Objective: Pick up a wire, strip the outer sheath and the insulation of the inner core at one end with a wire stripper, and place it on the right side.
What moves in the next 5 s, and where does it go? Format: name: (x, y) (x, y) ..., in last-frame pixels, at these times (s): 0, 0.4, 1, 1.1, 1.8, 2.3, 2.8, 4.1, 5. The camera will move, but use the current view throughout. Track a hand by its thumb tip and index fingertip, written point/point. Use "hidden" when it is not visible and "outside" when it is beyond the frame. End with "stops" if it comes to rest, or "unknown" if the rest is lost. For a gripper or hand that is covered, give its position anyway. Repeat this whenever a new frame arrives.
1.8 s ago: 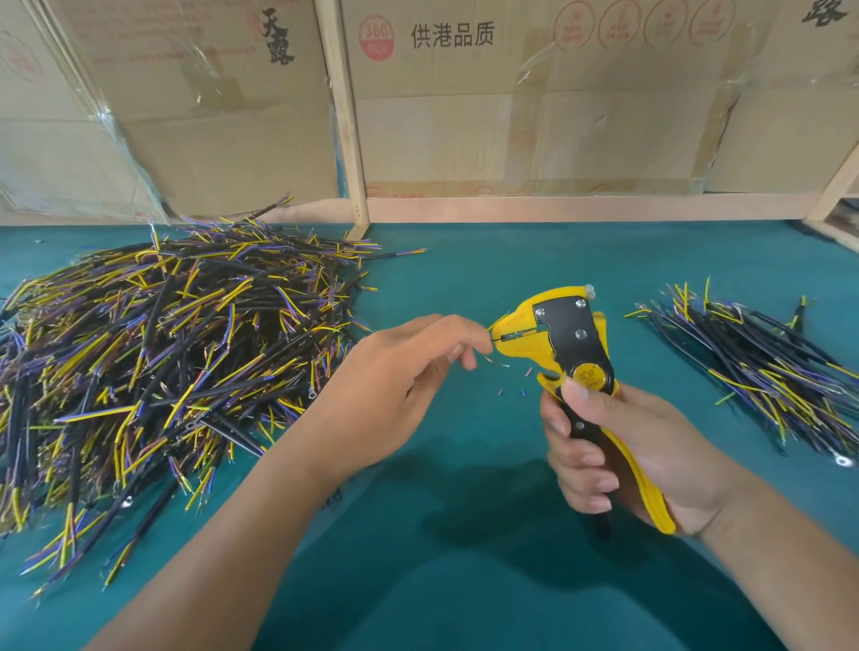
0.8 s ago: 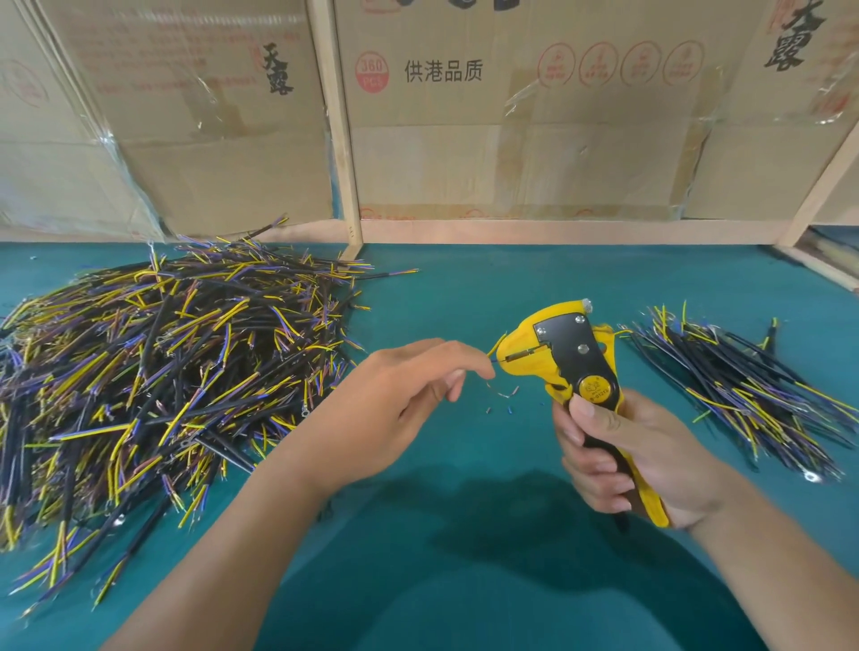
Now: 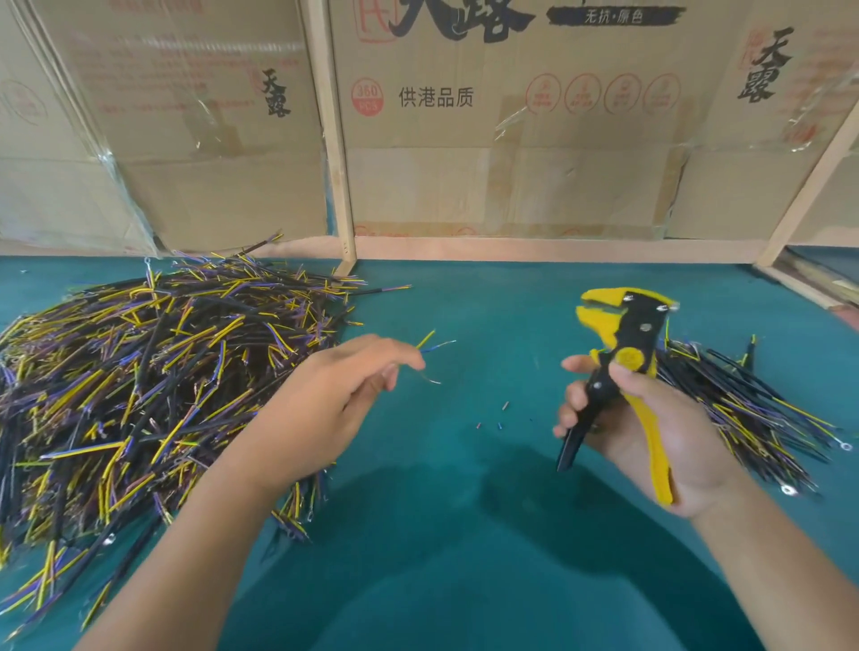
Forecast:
yellow and black wire stripper: (627, 365) (573, 390) (571, 390) (571, 388) (572, 392) (568, 393) (566, 391) stops
black sheathed wire with colored cores: (413, 352) (440, 364) (444, 400) (445, 395) (649, 375) hidden hidden hidden hidden
left hand: (381, 369)/(422, 361) (400, 384)/(446, 369) (471, 399)/(467, 394) (473, 396)/(466, 388) (638, 310)/(645, 320) (673, 297)/(668, 296) (331, 371)/(354, 365) (351, 424)/(357, 429) (355, 445)/(358, 443)
right hand: (601, 370)/(558, 373) (553, 402)/(508, 405) (552, 396)/(507, 405) (552, 391)/(508, 401) (546, 393)/(527, 408) (548, 396)/(521, 409) (548, 396)/(511, 408) stops

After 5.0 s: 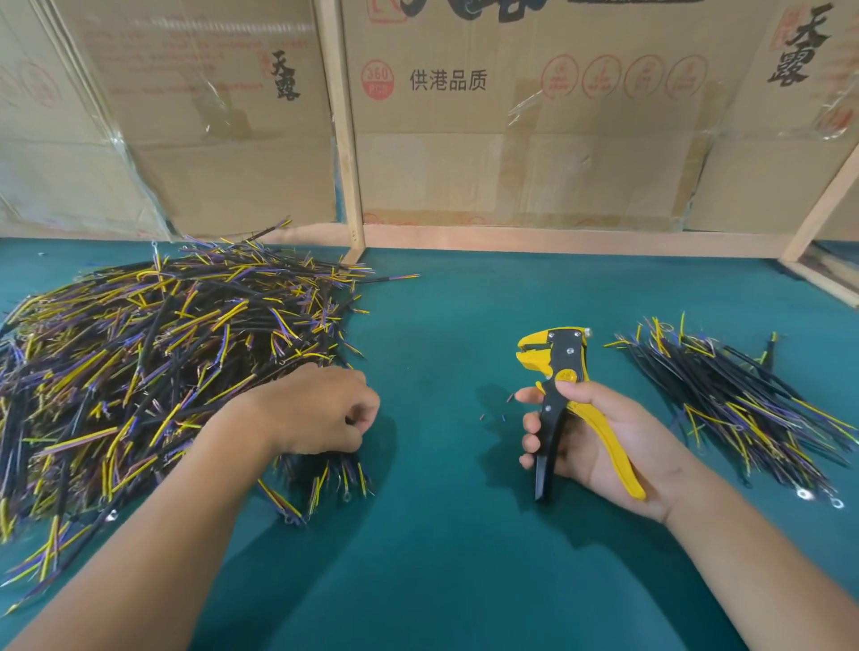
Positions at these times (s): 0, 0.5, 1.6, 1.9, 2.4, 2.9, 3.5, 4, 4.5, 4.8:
yellow and black wire stripper: (565, 384) (568, 385) (565, 382) (526, 405) (607, 368) (588, 374) (559, 394) (570, 386) stops
black sheathed wire with colored cores: hidden hidden (433, 424) (449, 426) (464, 471) (466, 477) (508, 413) (456, 484) (481, 395) (506, 410)
left hand: (356, 432)/(358, 431) (349, 450)/(349, 442) (452, 359)/(456, 361) (452, 360)/(450, 354) (509, 421)/(523, 396) (515, 424)/(526, 405) (500, 407)/(496, 425) (492, 393)/(500, 414) (478, 403)/(487, 375) (478, 396)/(495, 388)
right hand: (547, 386)/(509, 402) (550, 386)/(510, 402) (546, 388)/(518, 398) (493, 436)/(480, 425) (556, 385)/(555, 369) (531, 398)/(534, 381) (512, 420)/(512, 394) (520, 412)/(520, 396) (519, 415)/(515, 394) (521, 411)/(514, 391)

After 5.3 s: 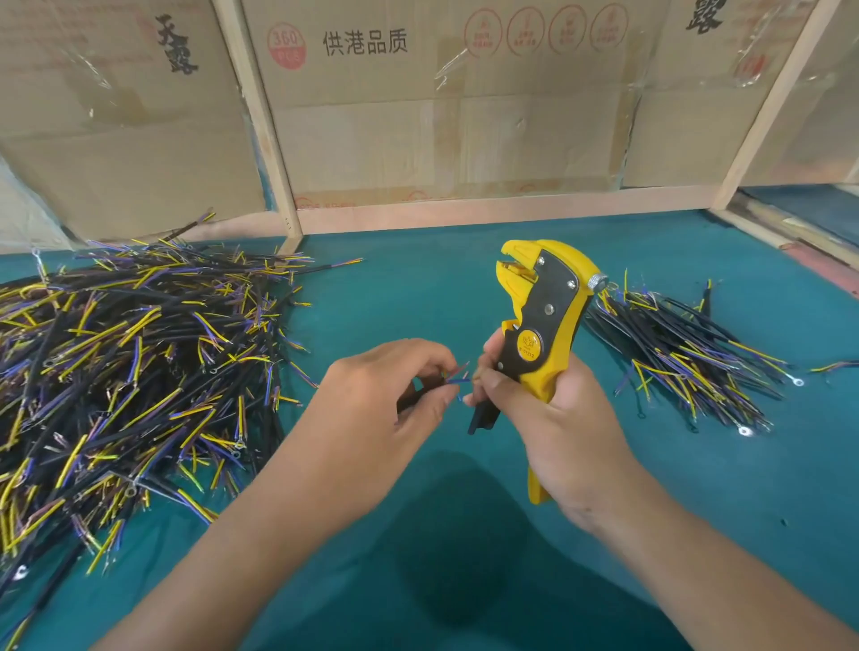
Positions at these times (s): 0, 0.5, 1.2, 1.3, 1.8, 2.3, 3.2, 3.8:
yellow and black wire stripper: (529, 349) (508, 340) (489, 398) (492, 397) (498, 398) (495, 399) (491, 405) (498, 395)
black sheathed wire with colored cores: (408, 399) (395, 380) (388, 343) (388, 344) (405, 346) (400, 348) (403, 352) (402, 358)
left hand: (446, 393)/(450, 382) (435, 366)/(437, 369) (403, 345)/(403, 352) (403, 346)/(403, 353) (398, 341)/(408, 350) (394, 338)/(397, 359) stops
right hand: (482, 375)/(476, 358) (466, 366)/(459, 354) (473, 444)/(441, 435) (474, 442)/(443, 434) (465, 431)/(448, 440) (466, 435)/(444, 439) (460, 443)/(442, 453) (460, 429)/(502, 453)

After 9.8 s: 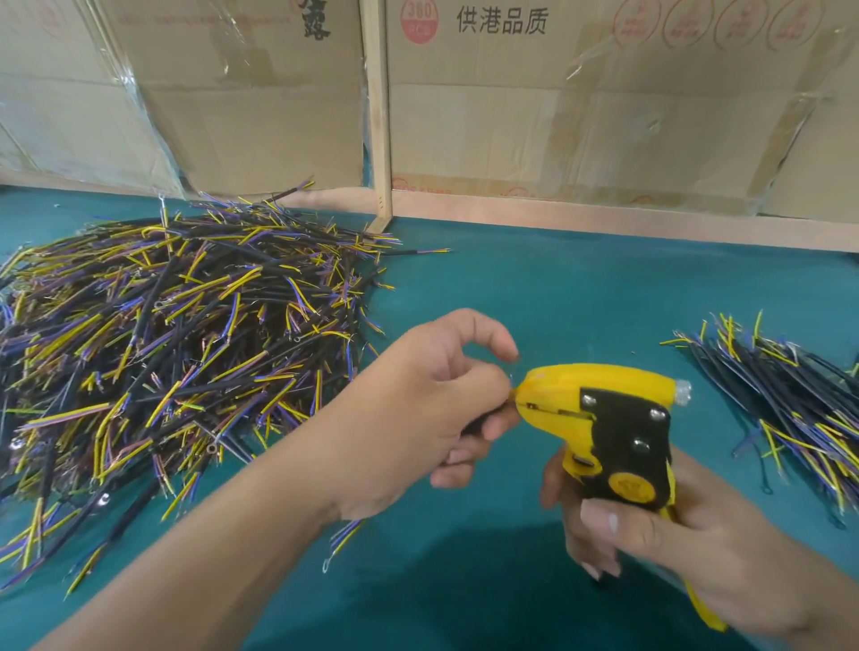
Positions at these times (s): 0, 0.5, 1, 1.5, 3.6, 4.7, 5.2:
yellow and black wire stripper: hidden (622, 463) (613, 463) (624, 471) (612, 420) stops
black sheathed wire with colored cores: hidden (494, 387) (512, 387) (505, 392) (433, 407) (499, 440) hidden

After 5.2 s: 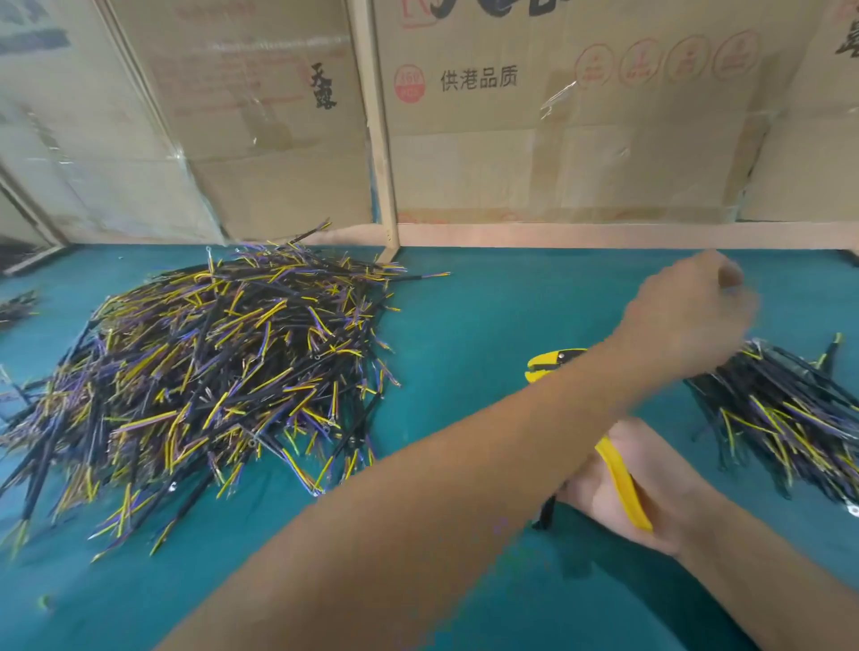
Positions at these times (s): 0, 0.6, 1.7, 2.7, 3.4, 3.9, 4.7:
yellow and black wire stripper: (568, 404) (567, 406) (598, 380) (604, 389) (596, 402) (606, 394) (585, 419)
black sheathed wire with colored cores: hidden hidden (490, 436) (532, 395) (509, 382) (496, 385) (466, 359)

